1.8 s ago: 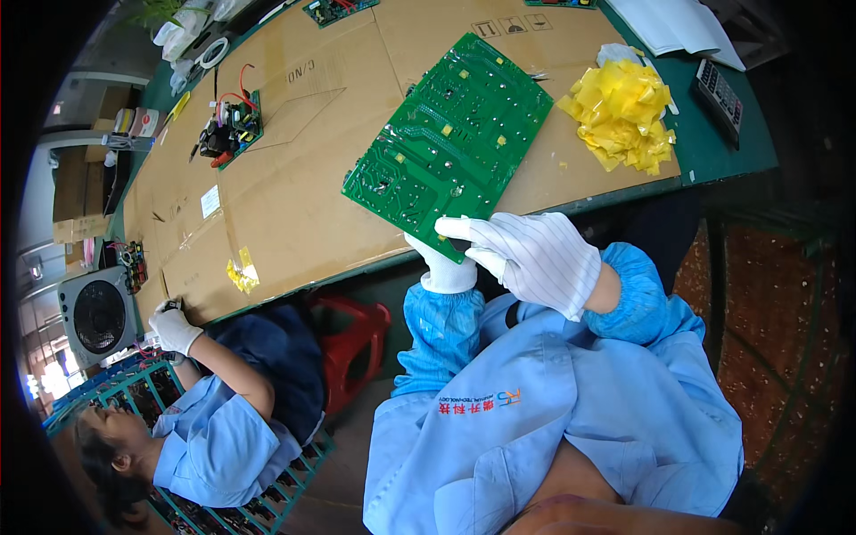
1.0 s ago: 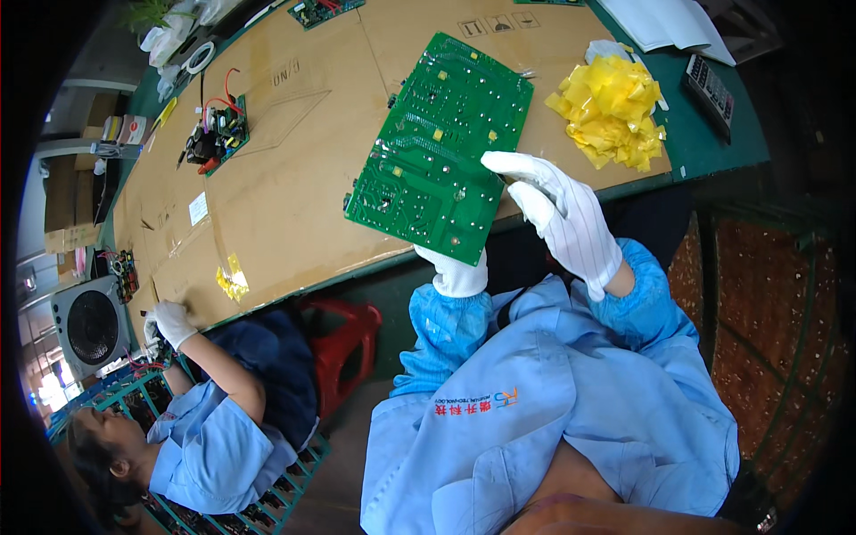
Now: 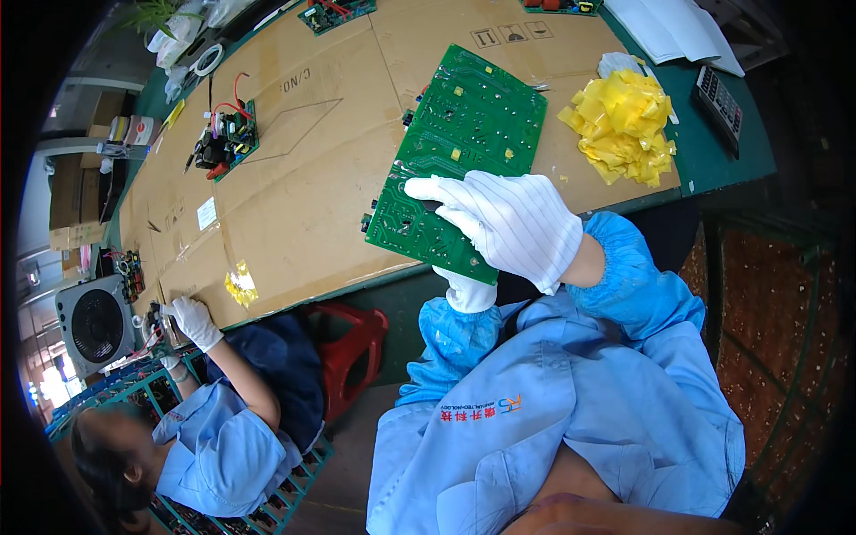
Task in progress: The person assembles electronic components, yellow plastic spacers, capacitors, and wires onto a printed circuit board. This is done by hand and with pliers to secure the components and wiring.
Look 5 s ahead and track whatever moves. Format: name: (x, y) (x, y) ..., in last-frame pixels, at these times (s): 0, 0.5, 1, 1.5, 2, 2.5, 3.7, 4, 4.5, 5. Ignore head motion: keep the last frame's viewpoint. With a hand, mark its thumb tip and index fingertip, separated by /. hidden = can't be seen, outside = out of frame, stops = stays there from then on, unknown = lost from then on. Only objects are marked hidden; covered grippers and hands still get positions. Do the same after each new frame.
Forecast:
green circuit board with capacitors and red wires: (479, 107) (479, 105) (481, 102) (468, 111) (465, 115) (464, 115) (471, 116) (472, 116) (473, 113) (459, 126)
green circuit board with capacitors and red wires: (441, 214) (441, 215) (442, 218) (427, 223) (422, 215) (421, 216) (430, 216) (430, 216) (431, 215) (433, 221)
small black scraper blade: (431, 206) (474, 168) (476, 141) (470, 166) (513, 127) (514, 173) (515, 172) (514, 169) (559, 117) (473, 106)
left hand: (459, 228)/(454, 200) (442, 242)/(453, 207) (445, 237)/(447, 213) (450, 236)/(440, 222) (463, 222)/(460, 210) (465, 223)/(459, 207) (474, 221)/(462, 211) (476, 222)/(463, 211) (473, 225)/(472, 212) (470, 235)/(459, 220)
right hand: (452, 221)/(427, 197) (494, 180)/(474, 160) (489, 151)/(467, 131) (482, 175)/(456, 154) (524, 138)/(502, 117) (523, 182)/(503, 160) (524, 184)/(508, 157) (523, 180)/(506, 158) (578, 133)/(544, 107) (482, 113)/(466, 97)

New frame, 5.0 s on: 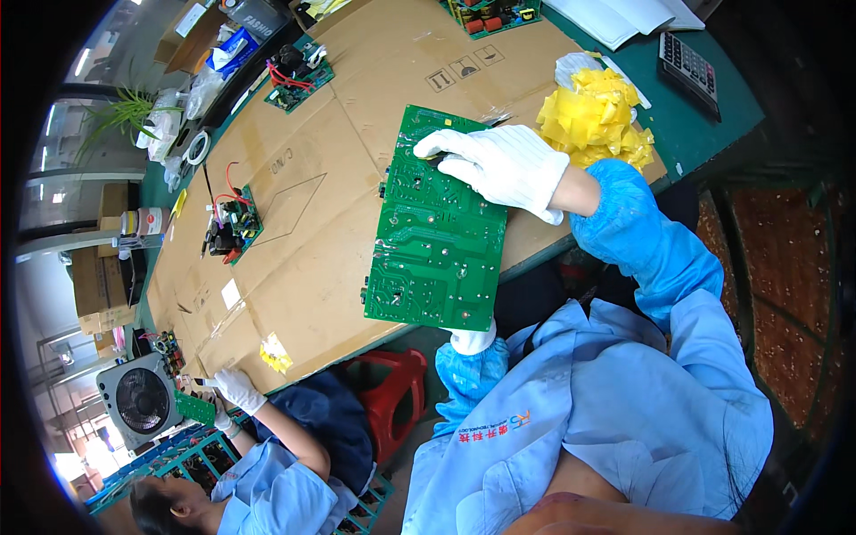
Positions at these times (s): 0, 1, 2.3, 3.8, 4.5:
green circuit board with capacitors and red wires: (439, 171) (447, 164) (397, 149) (398, 212) (435, 225)
green circuit board with capacitors and red wires: (435, 267) (431, 266) (407, 262) (473, 250) (526, 228)
small black scraper blade: (436, 159) (460, 124) hidden hidden hidden
left hand: (474, 271)/(458, 262) (471, 267)/(464, 256) (407, 281)/(394, 245) (480, 264)/(434, 247) (494, 289)/(471, 229)
right hand: (446, 165)/(428, 151) (466, 129)/(450, 115) (611, 170)/(585, 117) (558, 232)/(542, 202) (576, 259)/(557, 231)

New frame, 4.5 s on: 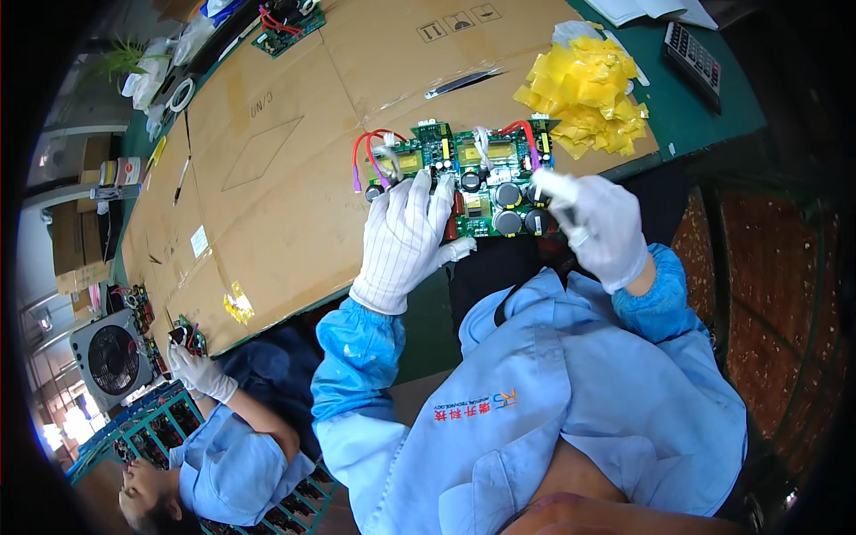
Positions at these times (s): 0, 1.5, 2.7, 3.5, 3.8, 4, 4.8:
green circuit board with capacitors and red wires: (409, 171) (376, 180) (411, 191) (413, 183) (413, 191) (423, 180) (423, 176)
green circuit board with capacitors and red wires: (504, 181) (340, 47) (354, 40) stops
strip of yellow tape: hidden hidden hidden (448, 174) (447, 176) (451, 157) (447, 150)
left hand: (466, 245)/(446, 178) (416, 230)/(381, 171) (424, 252)/(409, 219) (429, 262)/(433, 237) (401, 247)/(385, 221) (428, 238)/(423, 213) (463, 233)/(460, 191)
right hand: (555, 218)/(537, 183) (344, 18)/(354, 21) (460, 178)/(452, 158) (496, 236)/(490, 210) (490, 238)/(484, 213) (498, 232)/(494, 208) (504, 220)/(490, 191)

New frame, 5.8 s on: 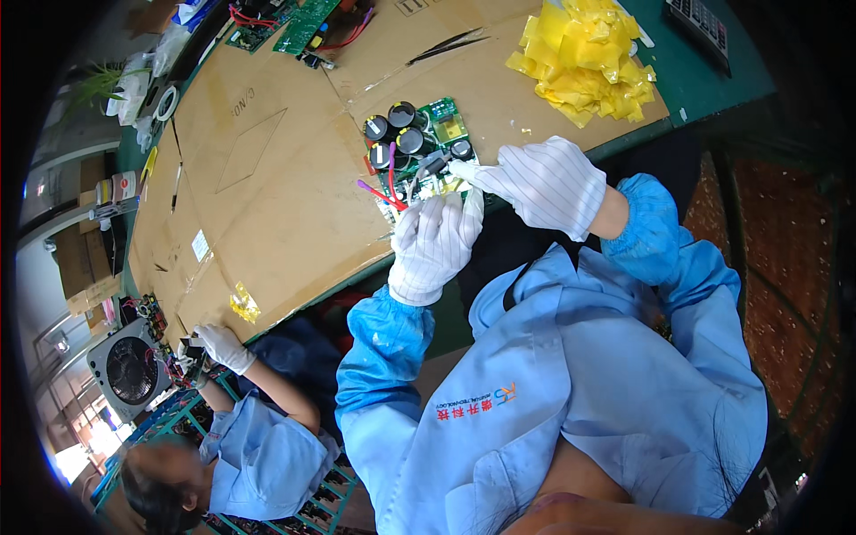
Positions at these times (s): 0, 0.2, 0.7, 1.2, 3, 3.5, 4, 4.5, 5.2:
small black scraper blade: hidden hidden hidden hidden hidden (529, 65) (493, 129) (477, 140) (473, 137)
strip of yellow tape: (451, 128) (455, 129) (453, 127) (454, 128) hidden (482, 55) hidden hidden hidden
left hand: (463, 215)/(472, 195) (465, 215)/(478, 199) (436, 171)/(418, 145) (413, 151)/(406, 149) (445, 123)/(441, 101) (414, 97)/(422, 78) (454, 122)/(440, 108) (444, 123)/(427, 118) (438, 122)/(419, 120)
right hand: (500, 185)/(463, 169) (500, 163)/(446, 145) (583, 125)/(572, 84) (518, 177)/(484, 167) (497, 146)/(468, 131) (546, 78)/(516, 48) (504, 133)/(496, 102) (488, 142)/(478, 122) (485, 140)/(476, 126)

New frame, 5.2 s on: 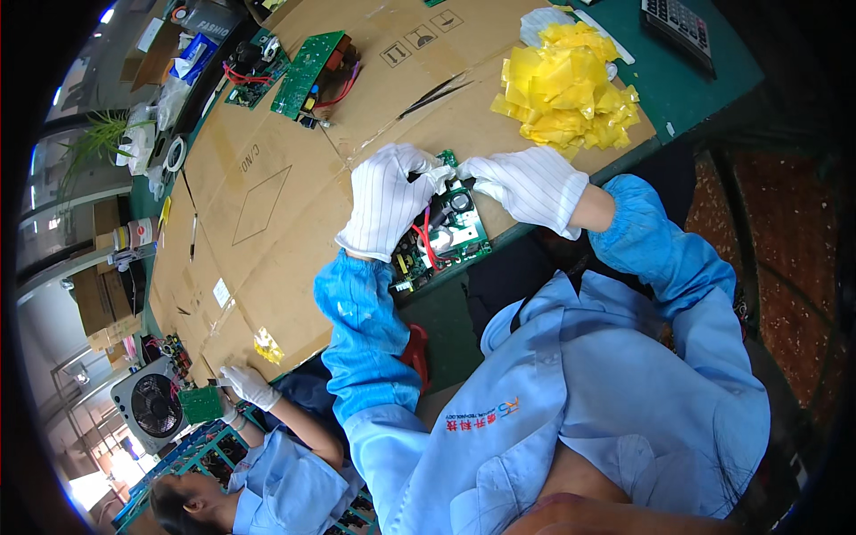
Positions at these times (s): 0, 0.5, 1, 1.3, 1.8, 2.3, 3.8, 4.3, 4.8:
small black scraper blade: (468, 183) (470, 181) (471, 178) (470, 167) (466, 145) (506, 165) (441, 169) (469, 165) (496, 161)
left hand: (434, 173)/(416, 172) (438, 166)/(426, 158) (426, 161)/(425, 154) (423, 158)/(422, 155) (423, 152)/(422, 152) (445, 165)/(429, 153) (413, 180)/(403, 175) (420, 156)/(412, 156) (416, 137)/(404, 152)
right hand: (480, 185)/(471, 171) (496, 193)/(466, 171) (488, 185)/(471, 162) (488, 183)/(465, 160) (485, 157)/(464, 134) (522, 174)/(511, 127) (455, 174)/(425, 155) (482, 175)/(448, 158) (509, 167)/(487, 138)

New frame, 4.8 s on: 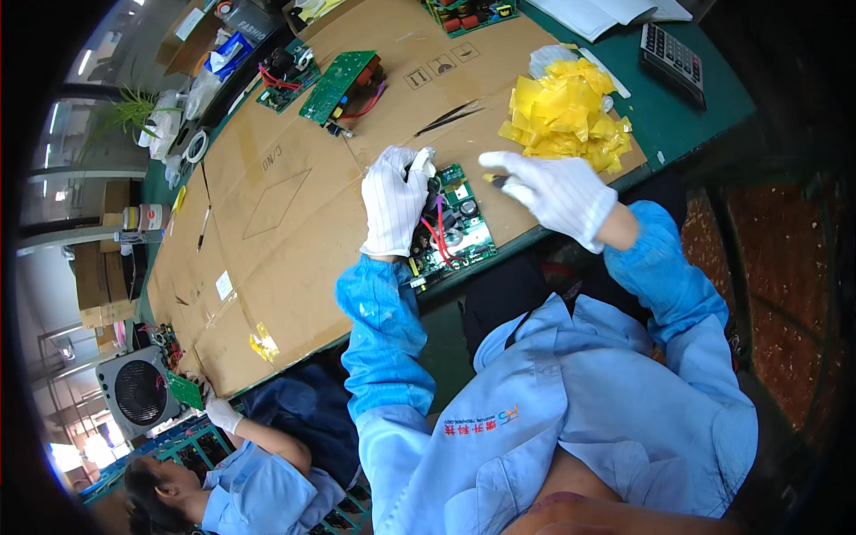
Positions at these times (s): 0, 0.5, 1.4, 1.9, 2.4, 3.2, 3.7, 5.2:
green circuit board with capacitors and red wires: (444, 225) (443, 227) (444, 227) (445, 225) (444, 226) (432, 218) (399, 228) (414, 223)
small black scraper blade: (499, 181) hidden hidden hidden hidden hidden (533, 172) (482, 238)
left hand: (429, 154)/(417, 167) (427, 158)/(415, 163) (428, 152)/(415, 163) (428, 150)/(416, 168) (421, 149)/(415, 165) (481, 255)/(462, 223) (354, 275)/(352, 253) (467, 272)/(430, 230)
right hand: (510, 186)/(492, 159) (484, 190)/(467, 173) (504, 191)/(465, 180) (491, 191)/(458, 188) (576, 134)/(543, 109) (583, 165)/(592, 107) (525, 188)/(510, 156) (475, 243)/(451, 231)

